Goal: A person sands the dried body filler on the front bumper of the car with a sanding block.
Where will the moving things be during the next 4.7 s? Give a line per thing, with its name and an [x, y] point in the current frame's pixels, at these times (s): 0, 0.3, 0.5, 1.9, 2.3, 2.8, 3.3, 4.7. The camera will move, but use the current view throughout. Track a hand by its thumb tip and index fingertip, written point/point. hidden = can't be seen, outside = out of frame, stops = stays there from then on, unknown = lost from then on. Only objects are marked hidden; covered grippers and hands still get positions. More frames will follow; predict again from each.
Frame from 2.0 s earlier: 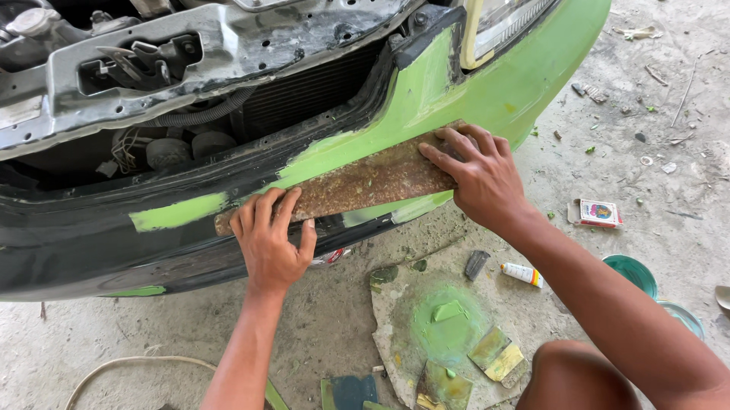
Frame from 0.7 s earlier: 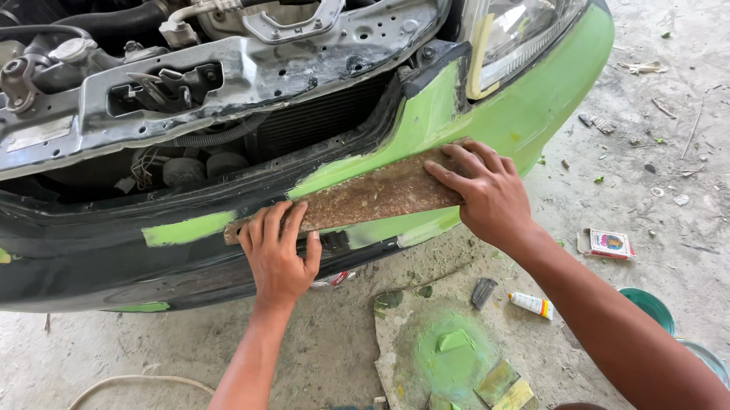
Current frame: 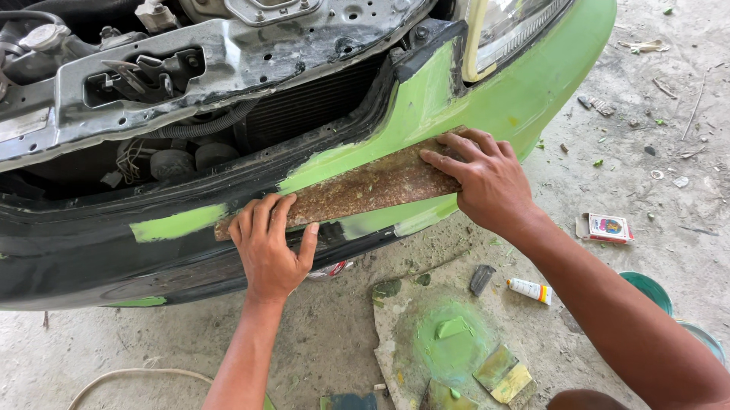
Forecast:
rusty tapered metal blade: [356, 190] [363, 195] [368, 203] [347, 204] [357, 195] [391, 200] [393, 210] [389, 230]
left hand: [315, 230]/[296, 204] [321, 239]/[300, 211] [326, 247]/[305, 220] [280, 247]/[294, 229] [275, 243]/[302, 222] [306, 248]/[344, 225] [315, 259]/[342, 234] [336, 271]/[324, 241]
right hand: [473, 188]/[427, 164] [481, 196]/[433, 170] [486, 205]/[439, 177] [462, 201]/[417, 175] [464, 191]/[423, 170] [496, 195]/[462, 171] [502, 206]/[464, 184] [506, 223]/[460, 197]

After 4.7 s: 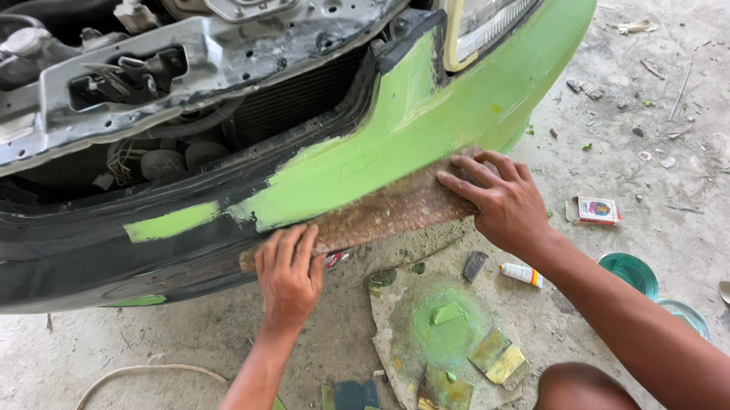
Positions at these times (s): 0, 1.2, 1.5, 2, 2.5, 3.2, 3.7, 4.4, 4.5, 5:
rusty tapered metal blade: [376, 218] [346, 177] [346, 179] [350, 189] [358, 202] [370, 225] [340, 202] [353, 188] [351, 175] [344, 175]
left hand: [326, 260]/[313, 231] [310, 217]/[291, 191] [309, 218]/[290, 193] [314, 233]/[293, 205] [322, 249]/[299, 220] [336, 269]/[316, 241] [281, 246]/[289, 225] [279, 236]/[301, 213] [272, 228]/[294, 201] [303, 220]/[289, 195]
right hand: [489, 206]/[443, 183] [458, 170]/[412, 145] [458, 172]/[412, 146] [462, 184]/[416, 158] [467, 201]/[422, 173] [464, 220]/[431, 200] [449, 194]/[406, 172] [463, 183]/[422, 158] [458, 175]/[415, 147] [453, 169]/[410, 147]

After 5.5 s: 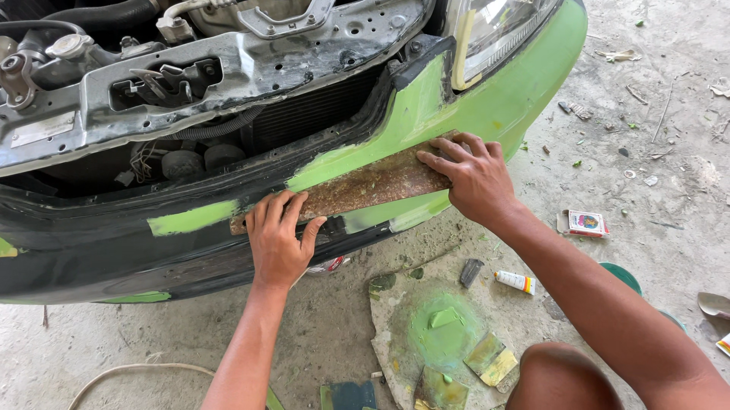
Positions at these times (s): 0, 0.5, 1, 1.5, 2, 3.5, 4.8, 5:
rusty tapered metal blade: [359, 187] [363, 199] [372, 213] [375, 232] [353, 200] [374, 204] [373, 223] [375, 222]
left hand: [324, 222]/[307, 202] [328, 238]/[310, 215] [336, 254]/[316, 228] [343, 270]/[324, 246] [288, 242]/[310, 223] [311, 240]/[318, 220] [312, 260]/[318, 243] [318, 263]/[324, 244]
right hand: [462, 184]/[423, 163] [467, 197]/[428, 175] [468, 211]/[430, 189] [448, 225]/[435, 205] [450, 203]/[418, 176] [474, 212]/[438, 182] [458, 214]/[432, 199] [469, 215]/[440, 197]

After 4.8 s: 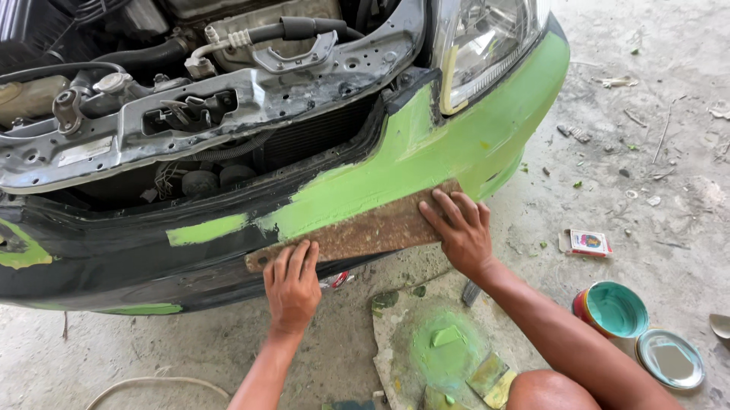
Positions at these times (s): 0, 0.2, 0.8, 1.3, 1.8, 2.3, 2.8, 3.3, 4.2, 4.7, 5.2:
rusty tapered metal blade: [367, 230] [370, 229] [371, 225] [364, 190] [355, 192] [349, 195] [350, 196] [352, 204] [368, 229] [387, 282] hidden
green and yellow putty spreader: [493, 380] [493, 380] [493, 380] [493, 380] [493, 380] [493, 380] [493, 380] [493, 380] [493, 380] [493, 380] [488, 364]
left hand: [310, 264]/[316, 248] [316, 267]/[321, 249] [316, 258]/[319, 242] [304, 228]/[305, 212] [303, 231]/[301, 211] [314, 230]/[297, 210] [312, 228]/[296, 209] [319, 237]/[302, 216] [334, 264]/[315, 241] [366, 306]/[379, 285] unknown
right hand: [448, 223]/[422, 208] [458, 223]/[430, 206] [469, 219]/[434, 199] [453, 191]/[417, 170] [448, 194]/[410, 172] [443, 191]/[405, 175] [445, 187]/[409, 173] [455, 202]/[415, 180] [465, 231]/[429, 203] [463, 266]/[426, 244] [477, 368]/[516, 362]

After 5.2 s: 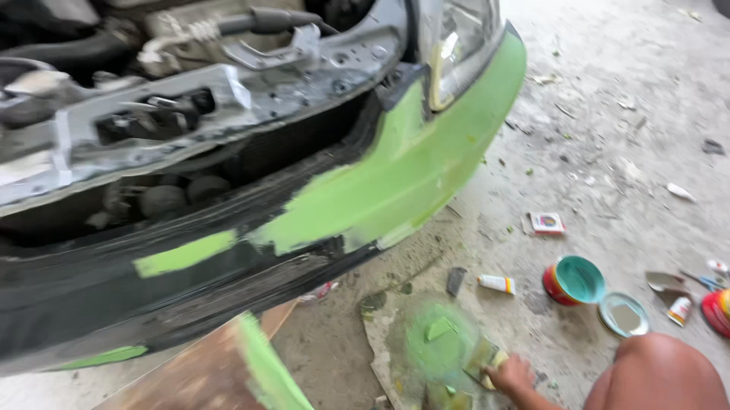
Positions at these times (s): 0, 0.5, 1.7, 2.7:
rusty tapered metal blade: hidden hidden [356, 408] [395, 379]
green and yellow putty spreader: [486, 362] [492, 324] [443, 386] [472, 303]
right hand: [477, 366]/[512, 358] [499, 335]/[502, 326] [445, 382]/[448, 370] [487, 311]/[479, 287]

